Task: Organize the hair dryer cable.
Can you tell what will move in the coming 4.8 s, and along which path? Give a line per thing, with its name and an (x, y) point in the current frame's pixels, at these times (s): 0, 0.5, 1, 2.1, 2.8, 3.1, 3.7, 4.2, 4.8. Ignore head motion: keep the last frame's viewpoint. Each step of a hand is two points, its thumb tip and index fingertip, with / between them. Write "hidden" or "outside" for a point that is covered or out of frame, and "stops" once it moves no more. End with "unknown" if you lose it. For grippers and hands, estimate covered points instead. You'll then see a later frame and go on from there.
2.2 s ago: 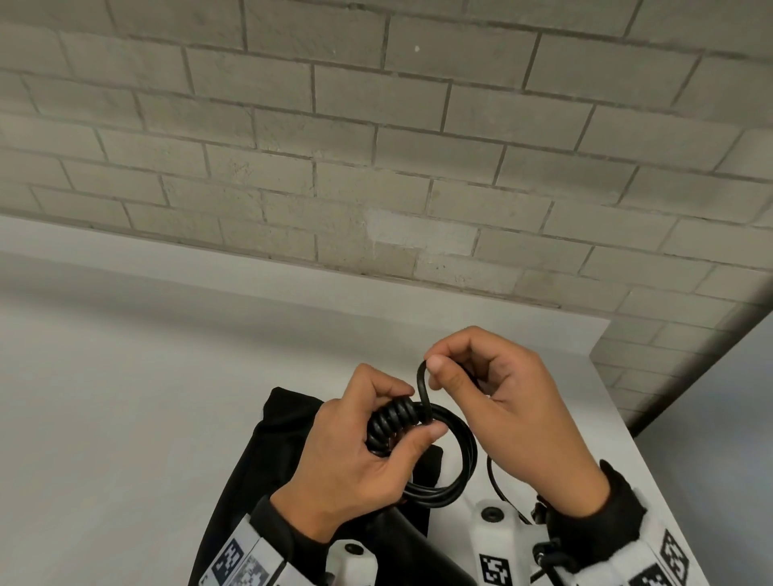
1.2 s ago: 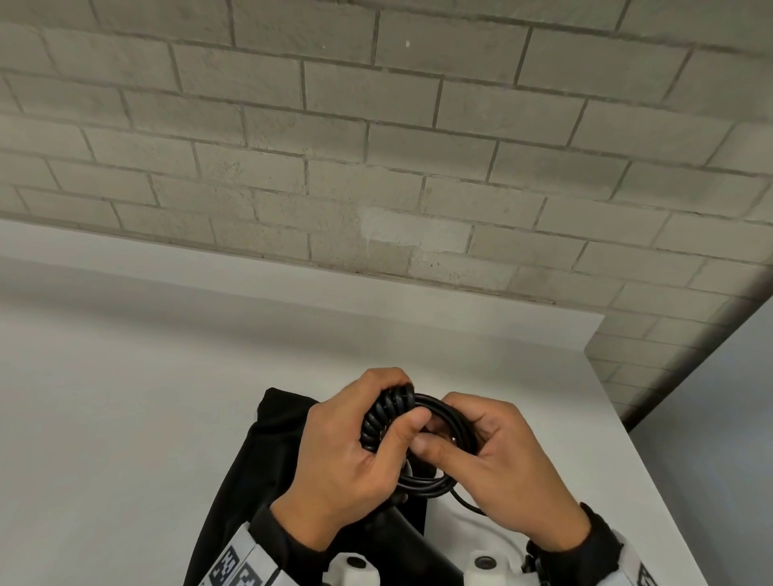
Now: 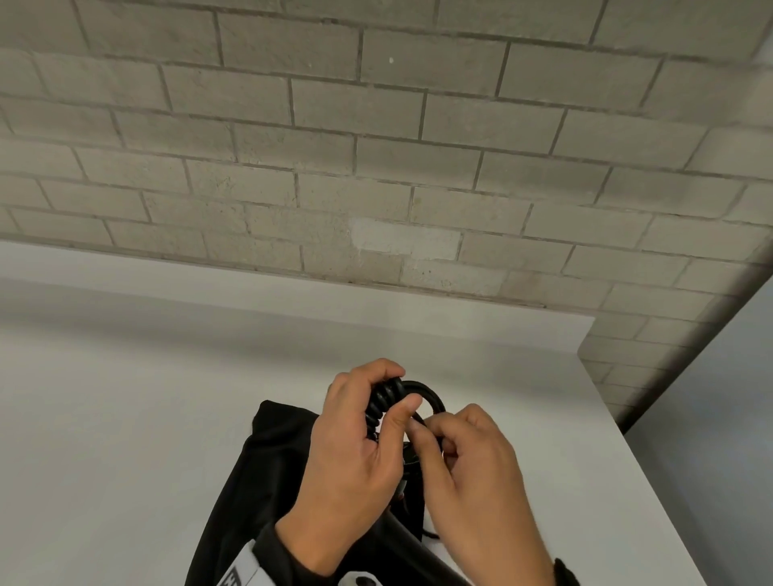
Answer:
black coiled power cable: (407, 423) (398, 414) (407, 421) (377, 395) (409, 414) (405, 410) (388, 393) (408, 403) (408, 406)
black hair dryer: (393, 544) (386, 531) (391, 535) (376, 510) (386, 510) (380, 515) (379, 505) (392, 513) (385, 513)
left hand: (415, 407)/(412, 377) (393, 381)/(384, 362) (398, 389)/(384, 372) (368, 362)/(355, 348) (404, 383)/(390, 366) (402, 384)/(388, 371) (381, 373)/(365, 360) (406, 382)/(391, 365) (403, 381)/(390, 369)
right hand: (409, 425)/(408, 455) (439, 447)/(439, 443) (474, 496)/(469, 469) (517, 540)/(488, 552) (393, 479)/(391, 496) (381, 461)/(382, 475) (474, 573)/(449, 564) (511, 571)/(496, 521) (404, 488)/(390, 515)

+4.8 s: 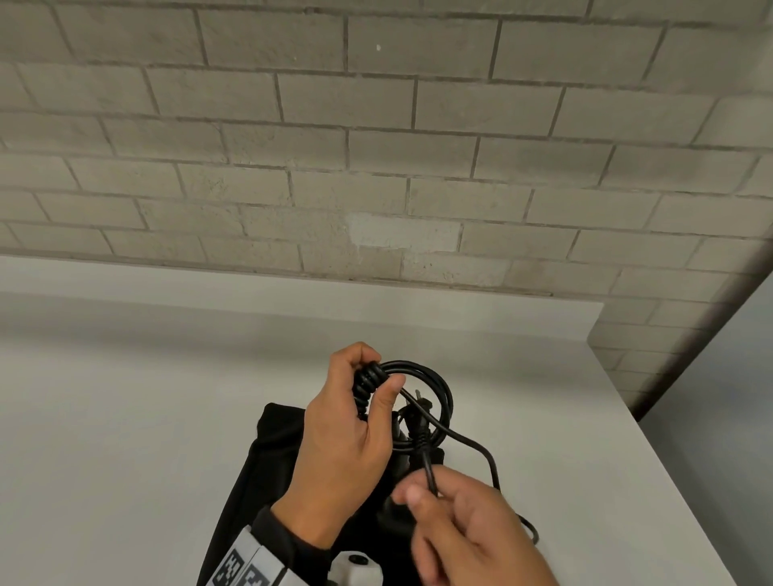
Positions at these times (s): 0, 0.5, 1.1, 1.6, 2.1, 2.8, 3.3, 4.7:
black coiled power cable: (407, 406) (440, 421) (423, 421) (416, 425) (433, 456) (430, 470) (431, 452) (414, 433)
black hair dryer: (386, 520) (412, 534) (408, 539) (404, 534) (413, 540) (406, 548) (404, 546) (403, 540)
left hand: (401, 381)/(387, 368) (435, 397)/(415, 375) (414, 399)/(399, 381) (405, 404)/(388, 383) (449, 450)/(414, 400) (431, 439)/(406, 380) (416, 415)/(417, 395) (416, 405)/(413, 380)
right hand: (407, 491)/(393, 521) (484, 551)/outside (550, 553)/(560, 559) (488, 465)/(488, 462) (441, 361)/(437, 357) (430, 387)/(421, 396) (420, 496)/(436, 481) (458, 430)/(460, 487)

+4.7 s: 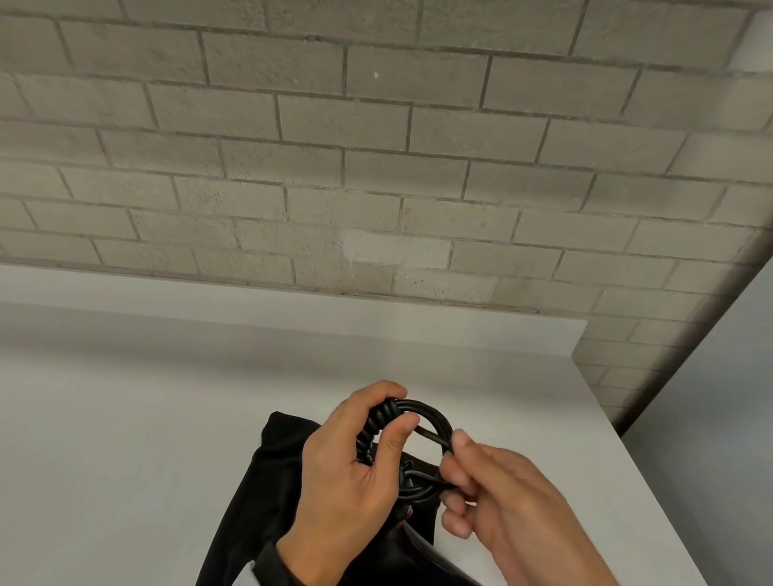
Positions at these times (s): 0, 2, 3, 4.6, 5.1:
black coiled power cable: (409, 448) hidden hidden hidden (389, 424)
black hair dryer: (399, 555) hidden hidden hidden (378, 527)

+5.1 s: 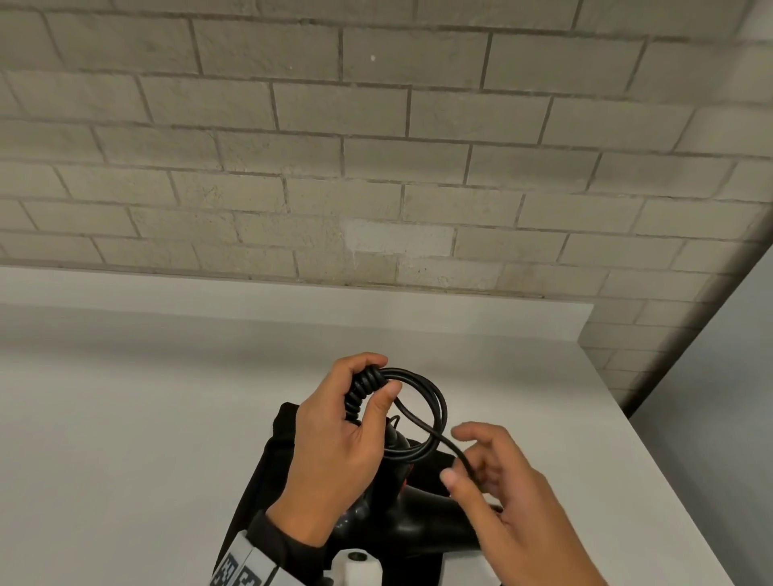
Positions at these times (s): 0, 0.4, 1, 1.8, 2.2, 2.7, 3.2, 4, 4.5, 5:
black coiled power cable: (400, 412) (415, 432) (423, 462) (416, 444) (418, 436) (422, 432) (413, 418) (393, 405) (387, 401) (366, 388)
black hair dryer: (393, 514) (401, 533) (402, 551) (399, 544) (398, 541) (405, 541) (401, 530) (391, 515) (378, 501) (382, 500)
left hand: (392, 389)/(386, 363) (412, 404)/(411, 367) (426, 432)/(419, 395) (418, 409)/(419, 382) (423, 407)/(428, 382) (427, 399)/(423, 379) (423, 390)/(414, 355) (383, 376)/(377, 355) (376, 369)/(370, 353) (353, 357)/(345, 345)
right hand: (442, 481)/(444, 447) (473, 382)/(464, 367) (428, 380)/(421, 384) (433, 460)/(430, 450) (430, 444)/(425, 434) (429, 439)/(429, 401) (421, 428)/(412, 434) (468, 446)/(438, 457) (444, 499)/(436, 491) outside/(466, 556)

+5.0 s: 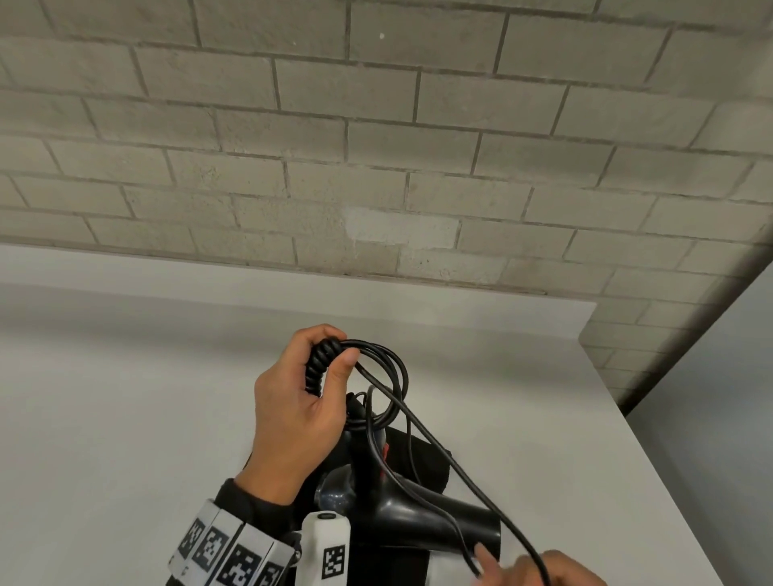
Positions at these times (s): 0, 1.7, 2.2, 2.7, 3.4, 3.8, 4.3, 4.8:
black coiled power cable: (364, 383) hidden hidden hidden (409, 428) (408, 457) (405, 458) (415, 445)
black hair dryer: (377, 501) hidden hidden hidden (396, 527) (394, 544) stops

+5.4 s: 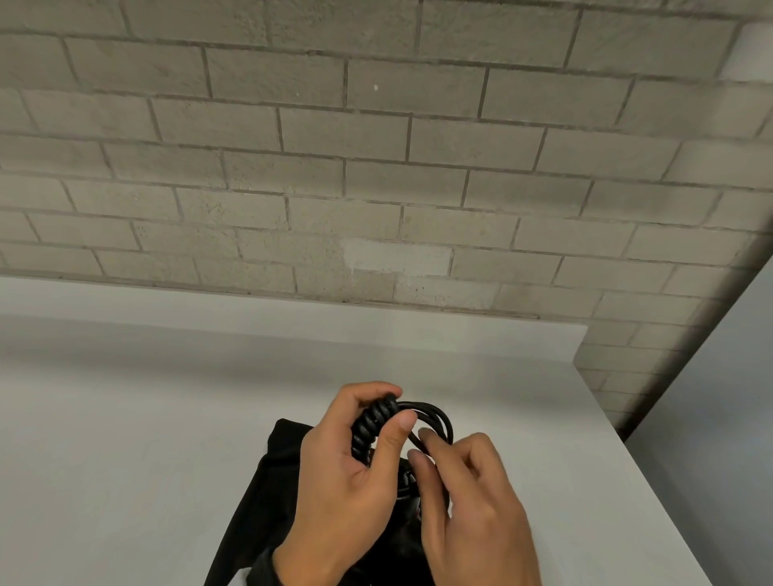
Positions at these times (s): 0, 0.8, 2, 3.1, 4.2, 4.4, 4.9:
black coiled power cable: (406, 447) (393, 429) hidden (381, 412) (402, 434) (416, 438) (384, 421)
black hair dryer: (396, 553) (388, 533) hidden (384, 516) (392, 520) (404, 530) (382, 520)
left hand: (416, 415)/(408, 399) (394, 400)/(386, 380) unknown
right hand: (412, 460)/(406, 443) (427, 482)/(409, 478) unknown

